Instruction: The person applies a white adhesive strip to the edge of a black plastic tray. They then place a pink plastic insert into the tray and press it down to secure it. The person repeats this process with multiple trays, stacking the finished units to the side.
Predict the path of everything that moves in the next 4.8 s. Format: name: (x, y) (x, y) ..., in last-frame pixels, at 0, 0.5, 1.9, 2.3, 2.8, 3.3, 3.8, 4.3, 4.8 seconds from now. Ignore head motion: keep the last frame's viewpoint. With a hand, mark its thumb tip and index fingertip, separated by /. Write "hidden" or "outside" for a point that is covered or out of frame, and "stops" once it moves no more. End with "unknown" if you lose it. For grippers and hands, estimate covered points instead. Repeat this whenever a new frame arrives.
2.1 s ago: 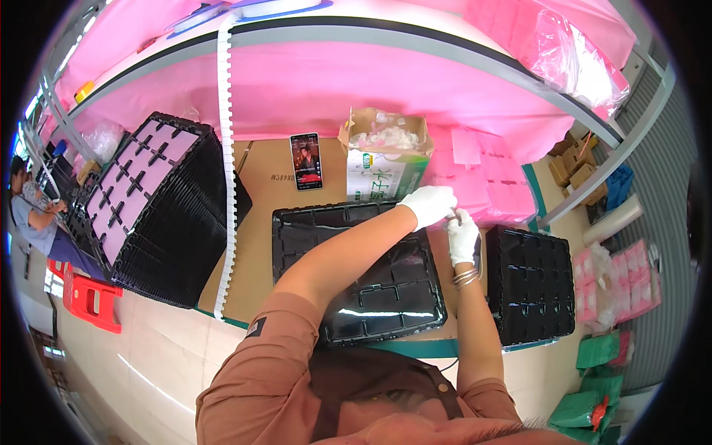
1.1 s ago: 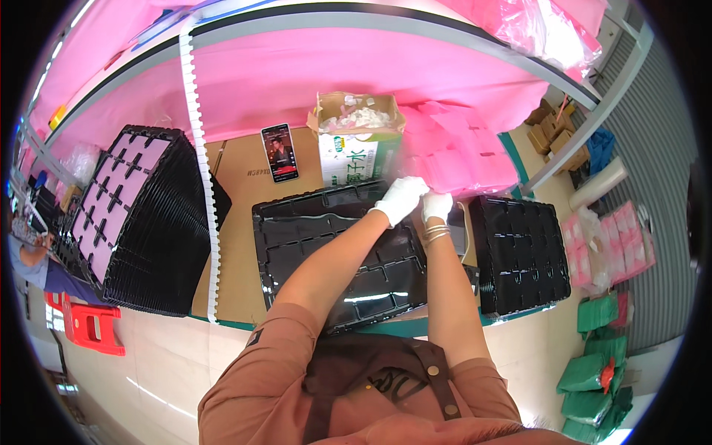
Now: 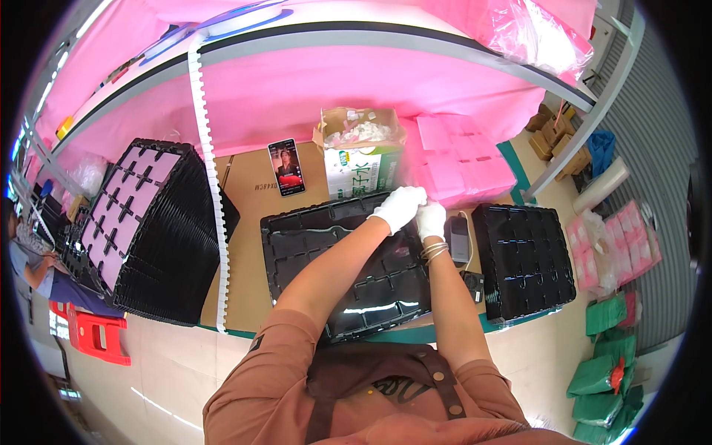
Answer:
left hand: (419, 202)/(419, 202) (418, 203)/(419, 201) (371, 238)/(371, 223) (299, 294)/(300, 285) (404, 194)/(407, 177) (417, 132)/(417, 133) (420, 129)/(420, 134) (407, 136)/(405, 136) (412, 116)/(416, 126)
right hand: (417, 202)/(420, 204) (432, 196)/(433, 198) (468, 172)/(464, 165) (413, 120)/(411, 118) (426, 125)/(418, 123) (423, 128)/(415, 121) (419, 120)/(419, 114) (414, 119)/(410, 116) (417, 118)/(421, 117)

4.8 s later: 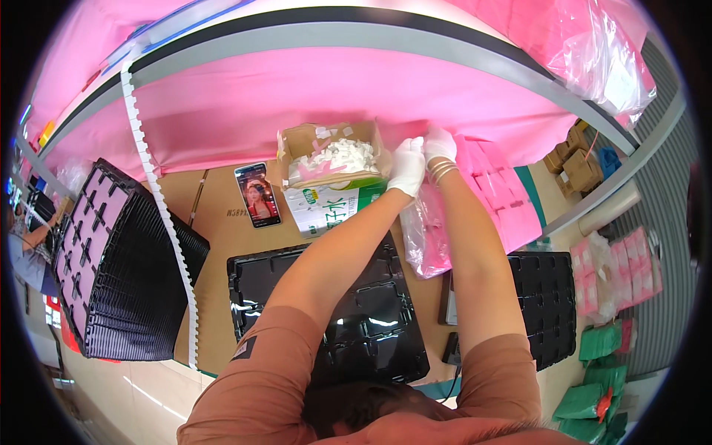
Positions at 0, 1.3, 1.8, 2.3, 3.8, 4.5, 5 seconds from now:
clear plastic wrapping bag: (421, 228) (416, 224) (418, 224) (409, 227) (384, 241) stops
long white adhesive tab strip: (161, 211) (161, 211) (161, 211) (161, 211) (202, 234) (175, 250) (187, 243)
small white adhesive tab: hidden hidden hidden hidden hidden (227, 360) (257, 284)
left hand: (418, 137)/(423, 148) (415, 150)/(416, 162) (393, 145)/(388, 147) (392, 167)/(370, 163) (203, 333)/(204, 328) (212, 348)/(215, 352) (243, 340)/(250, 338)
right hand: (425, 134)/(429, 134) (433, 126)/(434, 129) (430, 139)/(426, 142) (430, 130)/(428, 132) (245, 363)/(244, 351) (232, 365)/(235, 360) (268, 280)/(265, 278)

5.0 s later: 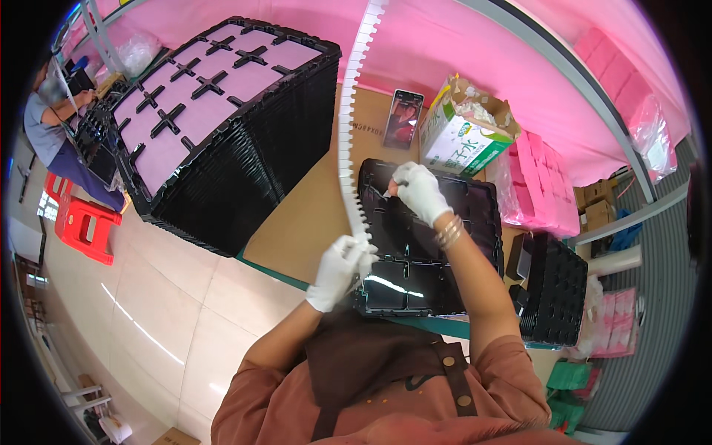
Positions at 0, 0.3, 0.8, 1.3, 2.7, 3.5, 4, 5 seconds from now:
long white adhesive tab strip: (346, 128) (356, 131) (351, 135) (358, 139) (362, 133) (348, 131) (365, 128) (346, 129)
small white adhesive tab: hidden hidden hidden (377, 258) (388, 282) stops
small white adhesive tab: hidden hidden hidden hidden (387, 257) (481, 207) stops
small white adhesive tab: hidden hidden hidden hidden hidden hidden (408, 241) (490, 289)
left hand: (363, 243)/(365, 244) (368, 245)/(368, 251) (355, 235)/(358, 239) (360, 233)/(364, 233) (377, 232)/(380, 232) (376, 235)/(377, 237) (391, 236)/(394, 236) (374, 236)/(374, 237)
right hand: (395, 194)/(394, 190) (388, 187)/(392, 183) (381, 236)/(383, 228) (379, 263)/(383, 258) (387, 263)/(394, 261) (484, 207)/(489, 199) (395, 249)/(395, 243) (483, 287)/(490, 279)

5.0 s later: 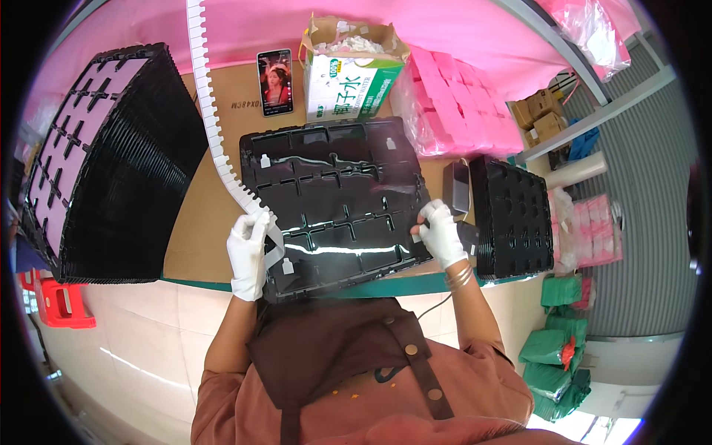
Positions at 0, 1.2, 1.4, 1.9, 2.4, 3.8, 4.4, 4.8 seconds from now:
long white adhesive tab strip: (210, 117) (216, 105) (215, 100) (209, 106) (209, 106) (212, 104) (201, 106) (212, 105)
left hand: (265, 216)/(267, 217) (275, 234)/(274, 236) (275, 232)/(274, 232) (263, 230)/(264, 227) (265, 231)/(267, 228) (269, 232)/(268, 228) (246, 224)/(256, 221) (259, 226)/(265, 224)
right hand: (418, 232)/(423, 222) (398, 151)/(396, 148) (397, 149)/(394, 146) (402, 155)/(401, 154) (397, 150)/(399, 145) (398, 102)/(402, 101) (290, 146)/(278, 147) (279, 150)/(276, 151)

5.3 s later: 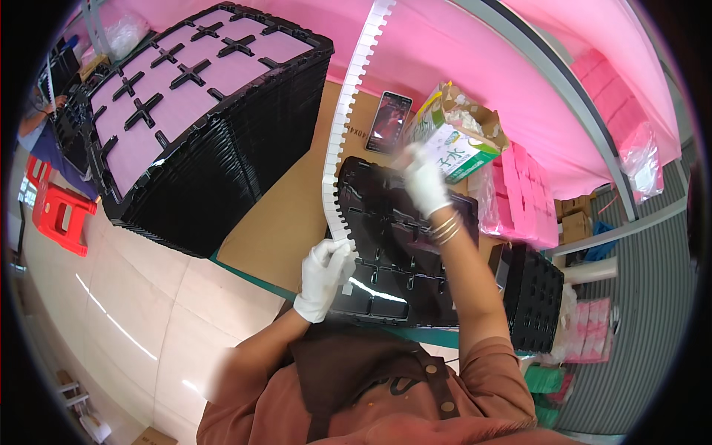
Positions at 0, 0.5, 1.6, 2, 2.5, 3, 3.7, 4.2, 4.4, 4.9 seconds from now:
long white adhesive tab strip: (339, 125) (337, 147) (334, 151) (333, 148) (328, 163) (329, 163) (328, 165) (329, 166) (330, 158) (337, 143)
small white adhesive tab: (347, 288) (347, 288) (354, 290) (357, 290) (352, 292) (352, 291) (352, 292) (356, 301) hidden hidden
right hand: (411, 162)/(407, 161) (380, 270)/(371, 267) (408, 235)/(402, 235) (366, 282)/(364, 281) (357, 287)/(359, 282) (362, 283)/(358, 281) (356, 287)/(361, 283) (364, 302)/(365, 299) (421, 215)/(422, 215) (474, 243)/(471, 241)

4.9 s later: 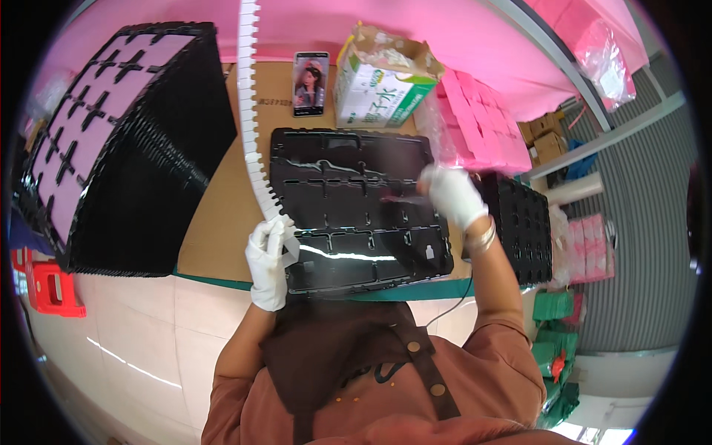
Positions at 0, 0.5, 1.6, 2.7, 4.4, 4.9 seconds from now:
long white adhesive tab strip: (248, 120) (258, 116) (260, 120) (249, 92) (242, 82) (242, 82)
pink slotted insert sheet: (484, 120) (484, 120) (484, 120) (490, 122) (354, 198) (349, 205)
left hand: (278, 224)/(286, 222) (271, 224)/(279, 221) (270, 225)/(276, 220) (275, 223)/(283, 221) (306, 205)/(301, 206) (301, 221)/(286, 199)
right hand: (431, 182)/(427, 180) (434, 248)/(431, 243) (434, 254)/(432, 253) (453, 77)/(451, 73) (428, 204)/(435, 200) (414, 199)/(424, 201)

